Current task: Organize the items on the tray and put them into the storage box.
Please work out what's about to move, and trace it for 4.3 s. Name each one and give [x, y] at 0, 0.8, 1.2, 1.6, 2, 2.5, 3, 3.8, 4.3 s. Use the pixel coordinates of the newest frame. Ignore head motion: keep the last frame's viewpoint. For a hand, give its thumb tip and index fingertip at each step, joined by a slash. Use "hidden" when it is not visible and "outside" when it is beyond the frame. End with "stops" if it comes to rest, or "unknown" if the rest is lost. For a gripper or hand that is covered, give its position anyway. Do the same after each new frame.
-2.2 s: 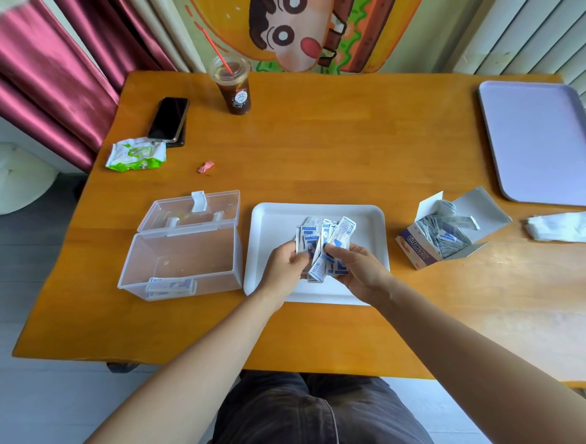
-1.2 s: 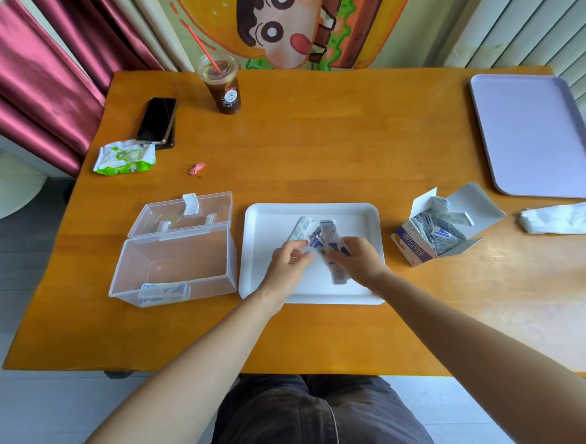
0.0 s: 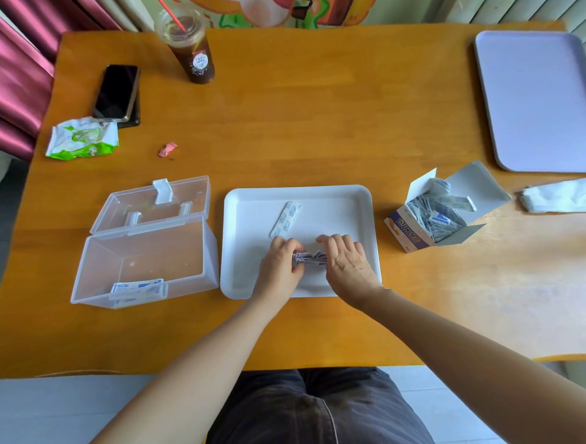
stack of blue-and-white bandages: [310, 258] [312, 256] [317, 259] [310, 257] [295, 231] [142, 240] [140, 287] [130, 296] [139, 296]
left hand: [300, 261]/[301, 251] [313, 251]/[307, 251] [308, 263]/[308, 250] [296, 261]/[295, 251] [276, 233]/[278, 226] [126, 242]/[134, 231] [88, 278]/[84, 270] [91, 282]/[88, 271] [89, 282]/[87, 273]
right hand: [337, 263]/[322, 243] [334, 264]/[329, 256] [334, 264]/[328, 254] [326, 262]/[321, 251] [305, 230]/[305, 229] [151, 244]/[153, 237] [146, 278]/[158, 282] [129, 296]/[121, 289] [167, 272]/[167, 266]

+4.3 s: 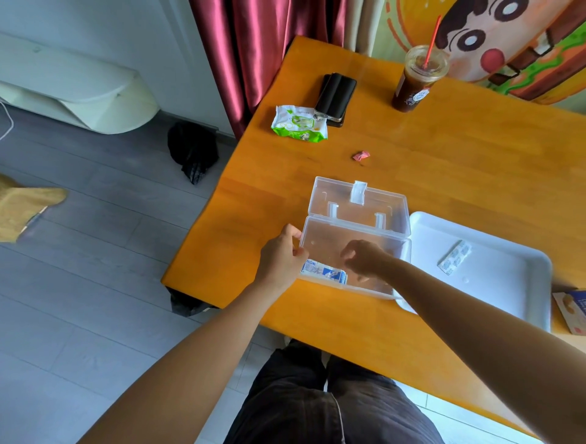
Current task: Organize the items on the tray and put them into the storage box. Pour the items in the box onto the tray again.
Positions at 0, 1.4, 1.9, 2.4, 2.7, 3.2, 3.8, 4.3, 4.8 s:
purple-and-white bandage carton: [572, 311] [572, 311] [572, 311] [572, 291] [532, 261] [457, 279] [457, 263] [439, 256] [442, 248]
left hand: [303, 245]/[300, 236] [408, 241]/[414, 240] outside outside/[576, 276] outside/[557, 247] [499, 304]/[499, 264] [483, 290]/[468, 246] [452, 287]/[441, 247] [450, 276]/[436, 237]
right hand: [346, 260]/[340, 255] [455, 249]/[439, 244] outside outside outside [525, 288]/[520, 289] [529, 266]/[524, 276] [528, 272]/[525, 280] [523, 292]/[531, 309]

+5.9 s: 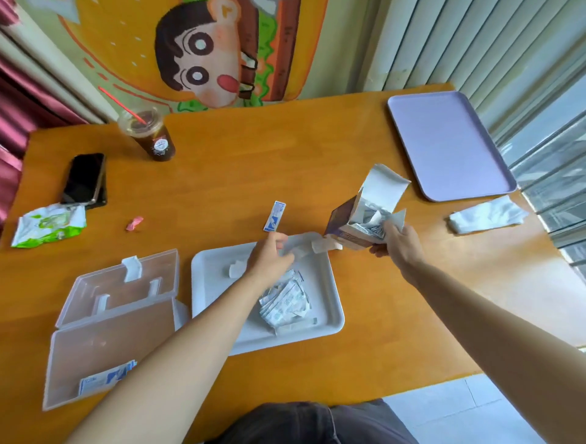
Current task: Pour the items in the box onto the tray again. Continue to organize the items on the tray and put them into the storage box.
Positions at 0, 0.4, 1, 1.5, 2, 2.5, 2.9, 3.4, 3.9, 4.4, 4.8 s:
purple-and-white bandage carton: [364, 220] [372, 210] stops
single wrapped bandage: [275, 216] [278, 213] [280, 218] [265, 238] [266, 271] [308, 263] hidden hidden hidden hidden hidden
single wrapped bandage: [326, 244] [326, 244] [328, 242] [302, 271] [303, 293] [303, 293] [303, 293] [303, 293] [303, 293] hidden hidden
small stack of white bandages: hidden hidden hidden hidden hidden hidden hidden [254, 281] [222, 266] [258, 281] [256, 287]
left hand: [289, 254]/[286, 237] [275, 223]/[272, 215] [275, 227]/[265, 221] [262, 251]/[257, 257] [259, 280]/[256, 276] [276, 297]/[264, 279] [272, 293]/[263, 285] [254, 285]/[246, 289] [224, 270]/[226, 266] [252, 289]/[263, 286] [240, 294]/[253, 287]
right hand: [386, 227]/[373, 230] [367, 229]/[378, 229] [333, 244]/[332, 243] [309, 271]/[302, 271] [281, 262]/[283, 266] [319, 269]/[315, 287] [296, 276]/[301, 279] [274, 294]/[271, 273] [280, 268]/[276, 271] [259, 283]/[260, 268] [261, 288]/[262, 281]

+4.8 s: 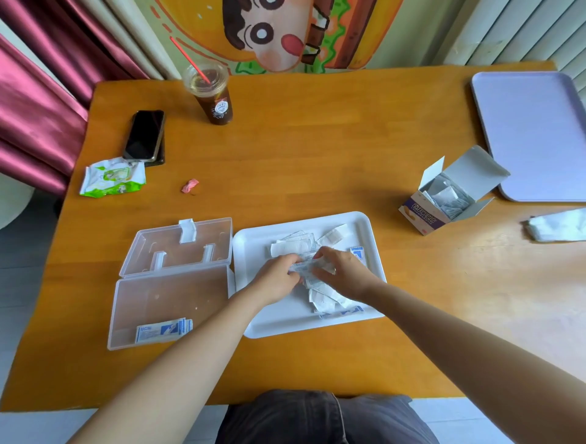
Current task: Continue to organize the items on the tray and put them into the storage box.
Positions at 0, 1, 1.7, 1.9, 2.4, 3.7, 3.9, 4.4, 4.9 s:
small stack of white bandages: [309, 266] [279, 277] [178, 291] [204, 315] [208, 324] hidden hidden hidden hidden
thick bunch of wrapped bandages: hidden hidden hidden hidden hidden hidden hidden [299, 245] [283, 264]
left hand: [293, 271]/[305, 265] [267, 282]/[271, 274] [147, 297]/[159, 305] [154, 303]/[167, 302] [174, 318]/[185, 312] [278, 242]/[280, 233] [279, 245]/[279, 241] [301, 263]/[294, 248] [284, 265]/[303, 269]
right hand: [315, 269]/[316, 261] [290, 267]/[289, 269] [193, 281]/[186, 280] [207, 298]/[206, 296] [214, 305]/[211, 300] [325, 270]/[314, 266] [326, 264]/[317, 267] [300, 244]/[305, 247] [295, 248]/[298, 261]

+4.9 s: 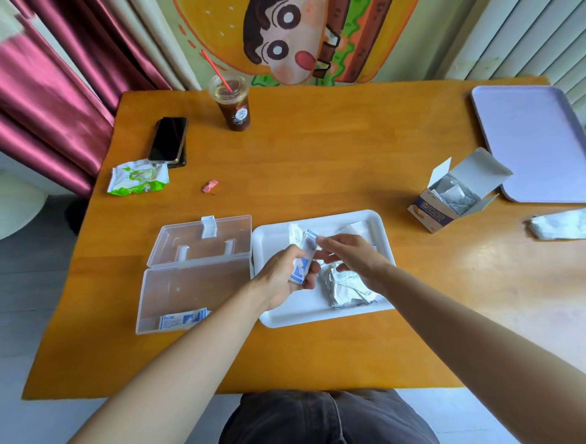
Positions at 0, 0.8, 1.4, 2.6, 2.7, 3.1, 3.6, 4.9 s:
thick bunch of wrapped bandages: [303, 254] [304, 269] [342, 261] [301, 239] [300, 240] [298, 244] [307, 250] [287, 264]
left hand: [304, 255]/[321, 259] [305, 270]/[313, 270] [326, 259]/[335, 262] [295, 249]/[296, 253] [295, 250]/[297, 254] [298, 249]/[307, 242] [310, 253]/[319, 247] [276, 256]/[289, 257]
right hand: [315, 238]/[317, 251] [313, 262]/[316, 266] [357, 251]/[358, 254] [326, 248]/[327, 237] [327, 247]/[329, 239] [331, 231]/[335, 228] [315, 253]/[324, 255] [314, 258]/[320, 264]

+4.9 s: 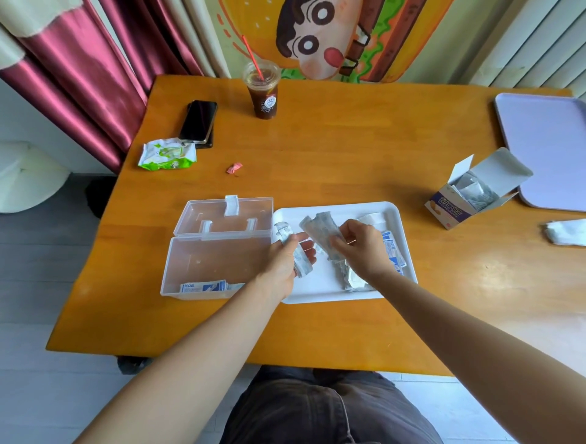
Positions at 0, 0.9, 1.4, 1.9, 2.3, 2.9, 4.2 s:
thick bunch of wrapped bandages: [308, 243] [330, 241] [341, 253] [350, 245] [330, 240] [316, 244] [307, 248]
left hand: [297, 234]/[310, 236] [329, 235]/[334, 237] [337, 254]/[351, 246] [344, 242]/[354, 242] [322, 233]/[334, 236] [312, 240]/[326, 236] [303, 255]/[290, 231]
right hand: [334, 239]/[339, 245] [341, 240]/[347, 243] [397, 239]/[397, 245] [359, 244]/[360, 248] [338, 245]/[341, 251] [319, 243]/[318, 244] [335, 259]/[336, 261]

